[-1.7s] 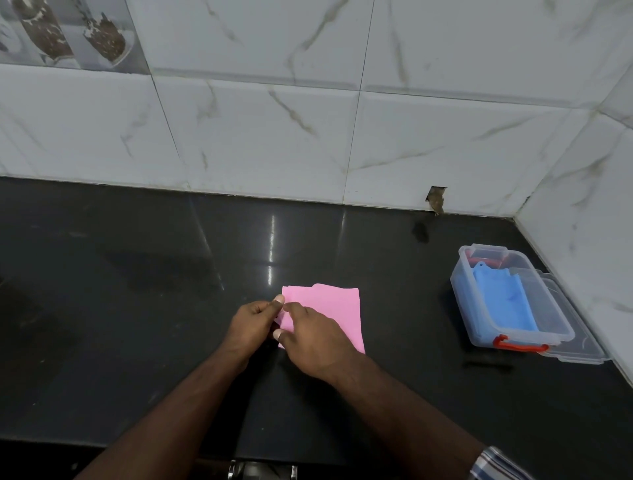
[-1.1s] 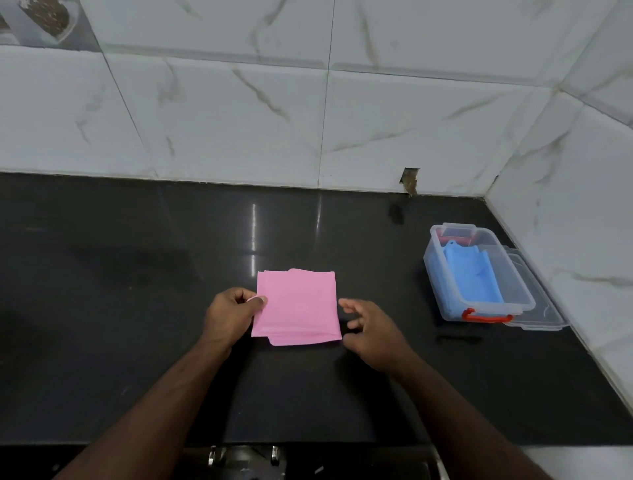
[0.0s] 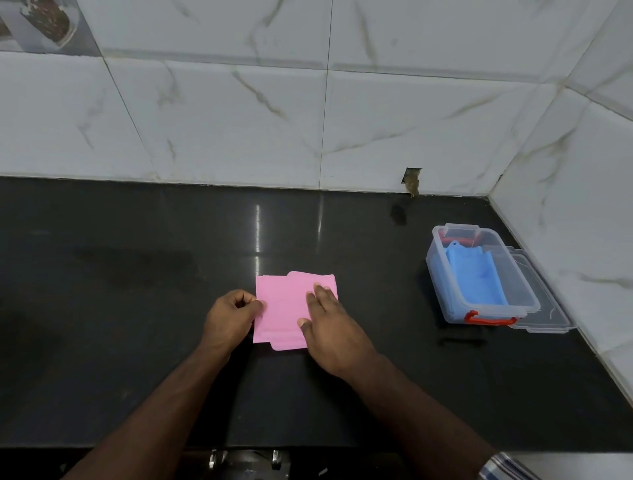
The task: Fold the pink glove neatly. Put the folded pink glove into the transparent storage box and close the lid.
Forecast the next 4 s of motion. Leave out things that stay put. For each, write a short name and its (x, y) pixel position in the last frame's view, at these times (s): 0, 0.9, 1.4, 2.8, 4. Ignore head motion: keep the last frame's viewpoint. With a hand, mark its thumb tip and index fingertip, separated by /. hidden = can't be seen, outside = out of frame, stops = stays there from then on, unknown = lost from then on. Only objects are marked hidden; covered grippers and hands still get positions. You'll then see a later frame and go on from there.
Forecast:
pink rubber glove: (294, 310) (300, 308) (302, 309) (307, 310) (314, 310)
left hand: (261, 304)/(257, 313) (297, 307)/(290, 280) (293, 311)/(281, 278) (294, 292)/(277, 265) (296, 292)/(304, 284)
right hand: (304, 315)/(311, 285) (313, 309)/(320, 283) (314, 310)/(326, 281) (336, 306)/(339, 279) (338, 306)/(339, 283)

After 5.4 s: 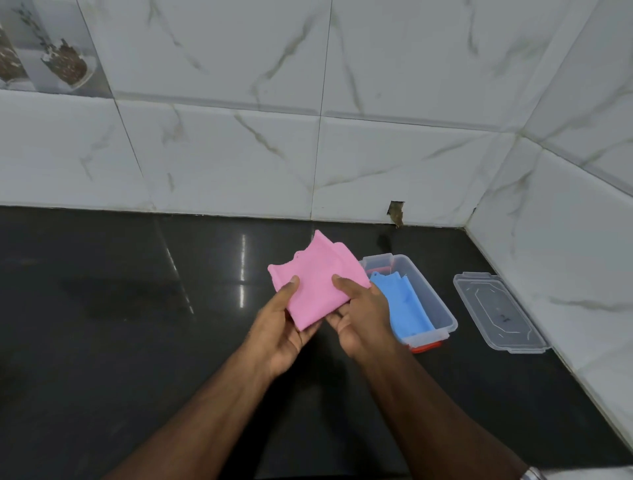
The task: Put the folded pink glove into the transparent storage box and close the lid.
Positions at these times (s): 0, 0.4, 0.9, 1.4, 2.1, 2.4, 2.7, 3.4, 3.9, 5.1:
pink rubber glove: (316, 280) (325, 283) (371, 296) (421, 304) (428, 290) (423, 294) (419, 297) (420, 298) (412, 300) (404, 302)
left hand: (302, 280)/(311, 286) (302, 271)/(309, 270) (338, 281)/(345, 282) (372, 289)/(372, 293) (385, 279)/(379, 284) (383, 280)/(376, 285) (385, 283)/(375, 283) (395, 305)/(378, 275) (389, 316)/(374, 295) (388, 328)/(375, 284)
right hand: (329, 280)/(342, 270) (341, 295)/(346, 284) (385, 285)/(381, 275) (431, 289)/(421, 281) (426, 275)/(420, 270) (417, 277)/(414, 267) (414, 282)/(415, 266) (425, 301)/(410, 280) (420, 312)/(408, 284) (415, 322)/(401, 298)

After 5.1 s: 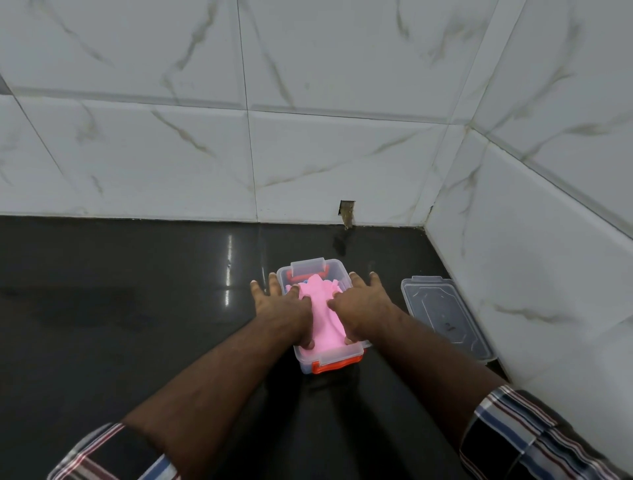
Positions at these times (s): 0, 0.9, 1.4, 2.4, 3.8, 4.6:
pink rubber glove: (322, 316) (325, 308) (204, 338) stops
transparent storage box with red handles: (322, 320) (322, 320) (320, 322) (317, 325) (225, 350) (241, 347)
transparent plastic lid: (446, 319) (446, 319) (451, 314) (375, 315) (245, 296) (250, 299)
left hand: (311, 343)/(306, 293) (320, 321)/(316, 273) (286, 289)/(281, 269) (285, 293)/(279, 278) (200, 267)/(202, 280) (190, 294)/(186, 309)
right hand: (345, 334)/(334, 308) (323, 317)/(315, 277) (419, 316)/(411, 316) (393, 331)/(409, 315) (253, 327)/(253, 302) (298, 308)/(297, 288)

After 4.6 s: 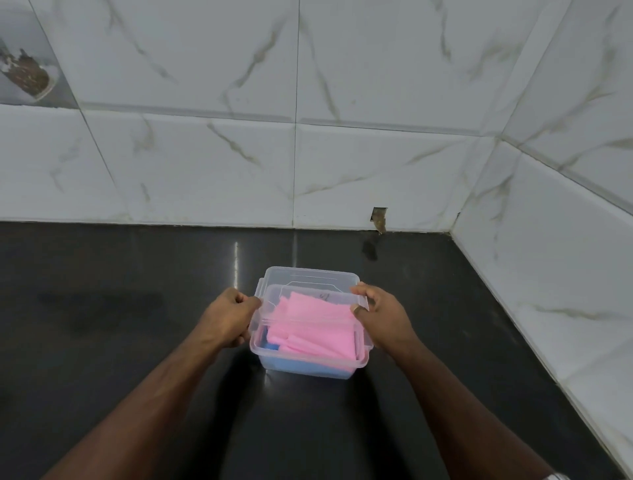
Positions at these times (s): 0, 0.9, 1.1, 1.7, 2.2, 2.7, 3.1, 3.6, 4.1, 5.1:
transparent storage box with red handles: (310, 341) (310, 341) (310, 341) (310, 341) (310, 341) (309, 345) (308, 345) (313, 355) (311, 338) (308, 266)
transparent plastic lid: (312, 300) (309, 320) (309, 320) (308, 322) (307, 322) (309, 322) (309, 323) (315, 331) (312, 315) (307, 245)
left hand: (256, 296)/(251, 309) (251, 311)/(245, 314) (252, 313)/(245, 313) (280, 350)/(276, 283) (278, 351)/(273, 285) (266, 356)/(266, 282) (262, 357)/(259, 287) (280, 340)/(282, 302) (297, 338)/(303, 320) (290, 265)/(295, 256)
right hand: (357, 308)/(353, 289) (360, 310)/(361, 292) (358, 310)/(358, 297) (321, 342)/(317, 283) (322, 349)/(311, 288) (352, 348)/(336, 282) (351, 350)/(348, 289) (344, 348)/(334, 322) (333, 347)/(316, 329) (323, 268)/(317, 262)

